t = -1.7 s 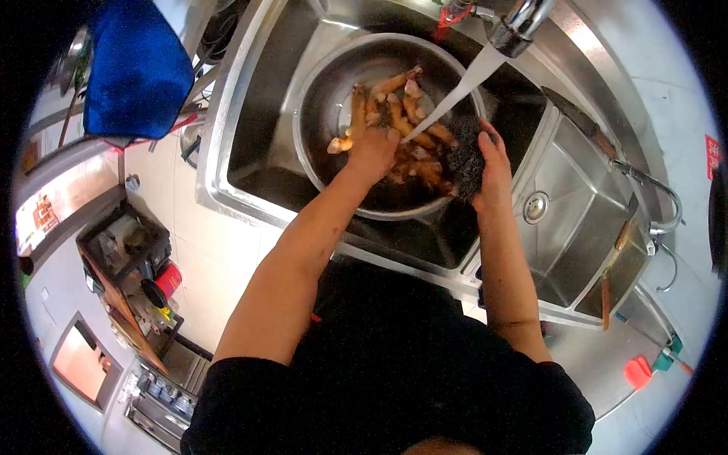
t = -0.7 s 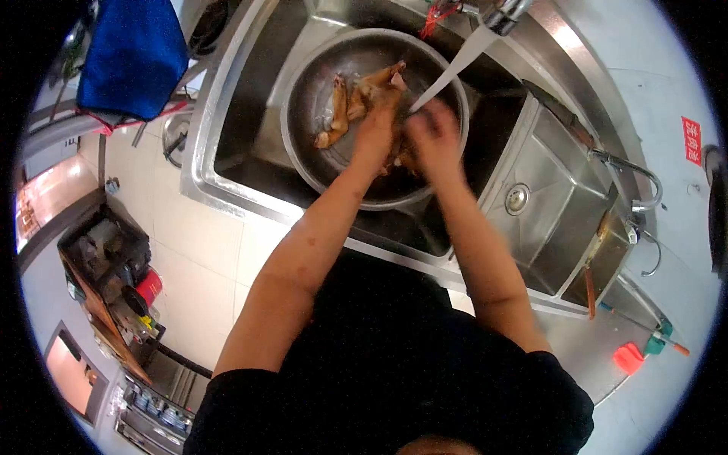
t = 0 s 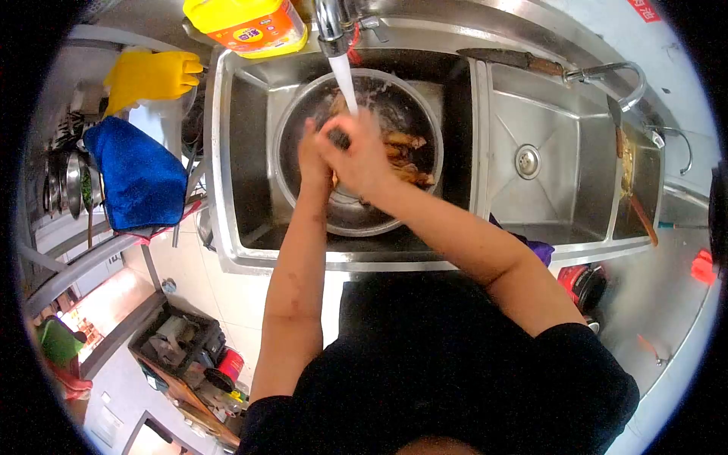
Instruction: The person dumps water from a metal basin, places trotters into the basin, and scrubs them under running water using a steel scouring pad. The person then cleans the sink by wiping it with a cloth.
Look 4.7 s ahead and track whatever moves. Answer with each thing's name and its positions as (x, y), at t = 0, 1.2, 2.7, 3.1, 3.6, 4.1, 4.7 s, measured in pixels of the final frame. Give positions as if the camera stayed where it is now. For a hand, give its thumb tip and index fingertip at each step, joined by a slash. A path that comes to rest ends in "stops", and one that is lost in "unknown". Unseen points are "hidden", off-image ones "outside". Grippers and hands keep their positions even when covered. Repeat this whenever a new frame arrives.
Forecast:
steel scouring pad: (340, 138) (359, 121) (373, 96) (370, 87) (408, 140) (414, 157) (417, 144)
browned trotter: (337, 131) (351, 139) (360, 138) (360, 143) (329, 171) (326, 159) (322, 144)
left hand: (308, 119)/(333, 121) (341, 137)/(352, 140) (369, 152)/(349, 125) (374, 159)/(349, 125) (351, 177)/(337, 172) (372, 167)/(346, 156) (314, 149)/(299, 129)
right hand: (323, 130)/(332, 116) (343, 121)/(352, 114) (357, 99)/(363, 88) (356, 88)/(363, 78) (404, 115)/(408, 113) (409, 132)/(412, 129) (416, 123)/(419, 118)

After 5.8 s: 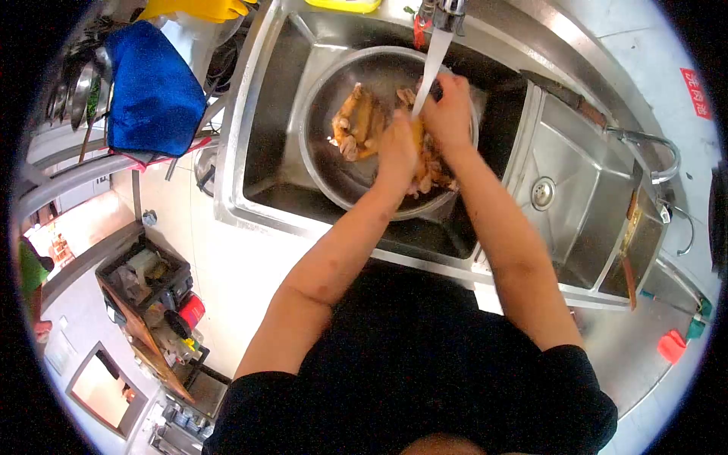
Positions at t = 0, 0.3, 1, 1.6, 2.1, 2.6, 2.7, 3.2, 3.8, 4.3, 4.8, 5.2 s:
steel scouring pad: (435, 91) (429, 86) (444, 85) (420, 104) (475, 123) (476, 152) (471, 162) (419, 129) (398, 137) (444, 85) (446, 127) (457, 110)
browned trotter: (415, 139) (403, 153) (391, 146) (401, 150) (342, 115) (342, 120) (342, 120) (342, 120) hidden hidden hidden hidden
browned trotter: hidden hidden hidden hidden hidden (409, 126) (411, 129) (394, 135) (393, 104) (385, 116) (391, 98) (411, 109)
left hand: (399, 112)/(411, 129) (381, 113)/(398, 121) (392, 111)/(401, 115) (389, 113)/(403, 114) (344, 128)/(338, 112) (412, 140)/(405, 113) (415, 140)/(408, 115) (378, 109)/(395, 109) (365, 93)/(397, 104) (362, 92)/(397, 97) (357, 84)/(399, 95) (398, 98)/(415, 110)
right hand: (420, 89)/(429, 82) (418, 86)/(427, 78) (429, 77)/(436, 72) (406, 107)/(413, 99) (467, 110)/(474, 107) (481, 131)/(481, 130) (478, 136)/(477, 134) (408, 121)/(416, 107) (379, 131)/(387, 122) (433, 75)/(445, 73) (461, 87)/(451, 69) (450, 100)/(451, 82)

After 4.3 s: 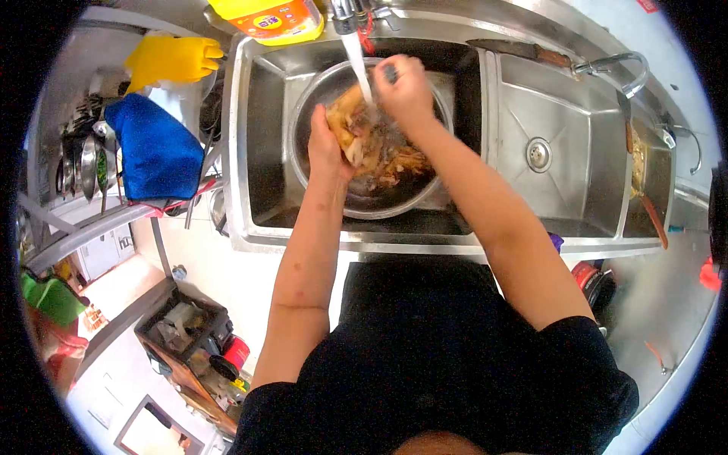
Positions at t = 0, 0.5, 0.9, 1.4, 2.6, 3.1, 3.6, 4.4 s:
steel scouring pad: (388, 77) (394, 111) (394, 93) (367, 114) (368, 82) (368, 154) (368, 123) (401, 102)
browned trotter: (346, 119) (345, 102) (361, 105) (363, 91) (356, 103) (320, 87) (322, 98) (369, 109)
left hand: (320, 106)/(351, 101) (311, 100)/(348, 98) (347, 101)/(365, 106) (342, 100)/(359, 107) (355, 112)/(366, 109) (325, 100)/(335, 93) (333, 94)/(350, 85) (372, 101)/(378, 111)
right hand: (375, 72)/(385, 67) (392, 73)/(382, 61) (382, 86)/(381, 71) (350, 114)/(359, 105) (355, 80)/(359, 67) (356, 153)/(366, 143) (362, 125)/(366, 101) (385, 100)/(391, 88)

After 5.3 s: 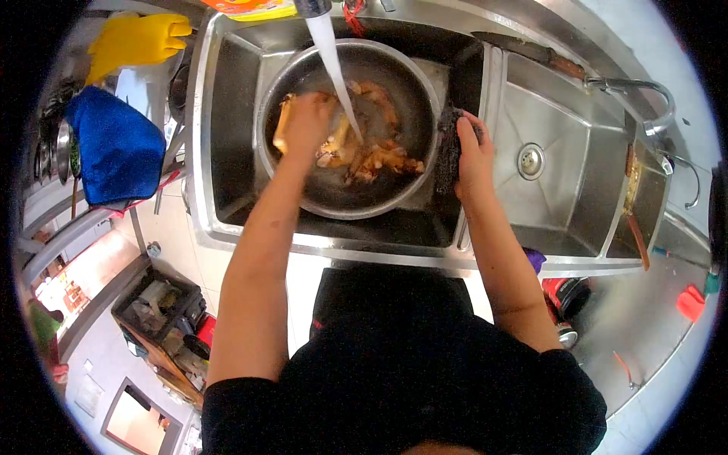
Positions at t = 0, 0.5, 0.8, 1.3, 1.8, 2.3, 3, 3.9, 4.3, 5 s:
steel scouring pad: (450, 150) (458, 154) (463, 154) (421, 134) (397, 162) (356, 127) (414, 105) (373, 124) (386, 67) (390, 159)
browned trotter: (309, 116) (333, 94) (333, 94) hidden hidden hidden hidden hidden hidden hidden
browned trotter: (380, 102) (403, 110) (397, 108) (339, 146) (337, 132) (352, 145) (311, 114) (288, 125) hidden hidden
browned trotter: hidden hidden hidden hidden hidden hidden hidden (368, 98) (340, 140) (332, 108)
left hand: (327, 106)/(318, 99) (412, 130)/(396, 121) (400, 121)/(402, 105) (300, 114)/(336, 115) (328, 110)/(348, 108) (334, 104)/(353, 107) (318, 124)/(299, 106) (336, 109)/(356, 105) (318, 104)/(334, 103) (314, 118)/(323, 86)
right hand: (461, 120)/(457, 114) (475, 126)/(471, 120) (483, 123)/(479, 116) (418, 93)/(401, 95) (377, 163)/(384, 143) (338, 126)/(348, 114) (396, 94)/(403, 87) (353, 124)/(358, 106) (373, 42)/(379, 40) (380, 111)/(367, 119)

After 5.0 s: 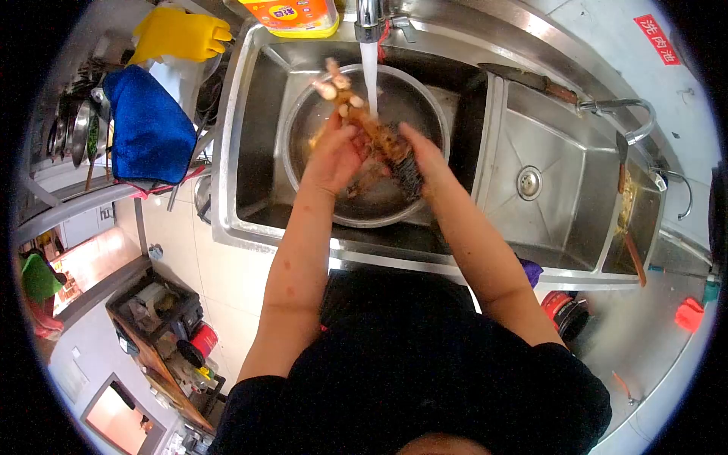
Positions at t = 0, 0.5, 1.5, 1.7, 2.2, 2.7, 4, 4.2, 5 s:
steel scouring pad: (406, 168) (386, 155) (395, 134) (422, 138) (399, 111) (437, 141) (422, 122) (403, 138) (420, 120)
browned trotter: (364, 118) (382, 120) (372, 147) (361, 150) (374, 142) (324, 142) (308, 146) (308, 146) hidden
browned trotter: hidden hidden hidden hidden hidden (379, 170) (383, 123) (352, 120) (351, 145)
left hand: (350, 124)/(357, 100) (351, 127)/(355, 121) (364, 153)/(373, 158) (348, 149)/(357, 153) (378, 156)/(366, 134) (337, 156)/(326, 126) (402, 135)/(399, 129) (372, 131)/(378, 143) (366, 148)/(363, 148)
right hand: (401, 126)/(388, 134) (367, 117)/(370, 121) (378, 134)/(390, 114) (405, 132)/(415, 113) (384, 105)/(392, 100) (441, 113)/(449, 111) (410, 113)/(422, 116) (409, 98)/(416, 103) (421, 88)/(424, 91)

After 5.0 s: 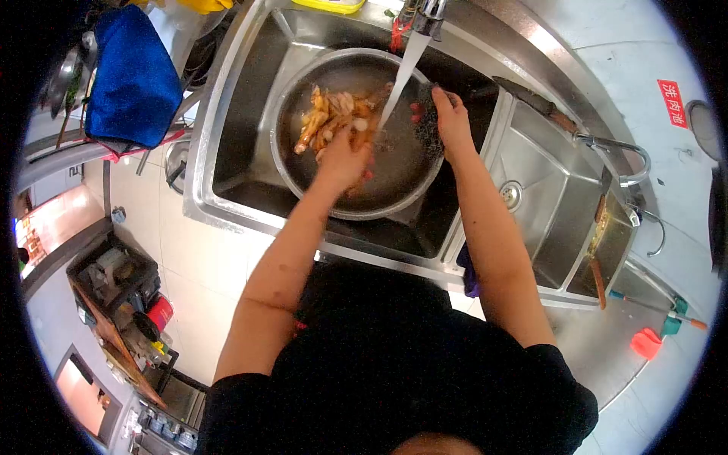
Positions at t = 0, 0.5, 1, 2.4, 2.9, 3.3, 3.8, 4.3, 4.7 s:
steel scouring pad: (428, 121) (360, 142) (378, 169) (495, 67) stops
browned trotter: (357, 134) (328, 116) (363, 183) (307, 107) hidden hidden hidden hidden hidden
bunch of browned trotters: (332, 118) (332, 118) (332, 118) (340, 119) (376, 132) (355, 137) (377, 135) (348, 135) (363, 139)
left hand: (369, 139)/(363, 139) (345, 147)/(335, 124) (361, 200)/(360, 167) (315, 113)/(291, 102) (366, 134)/(357, 134) (324, 110)/(308, 115) (364, 123)/(364, 122) (327, 125)/(296, 128) (362, 126)/(361, 133)
right hand: (436, 89)/(435, 91) (355, 134)/(371, 109) (376, 175)/(382, 151) (399, 128)/(412, 110) (385, 116)/(386, 118) (386, 116)/(397, 108) (392, 119)/(393, 119) (367, 137)/(380, 113) (371, 124)/(372, 136)

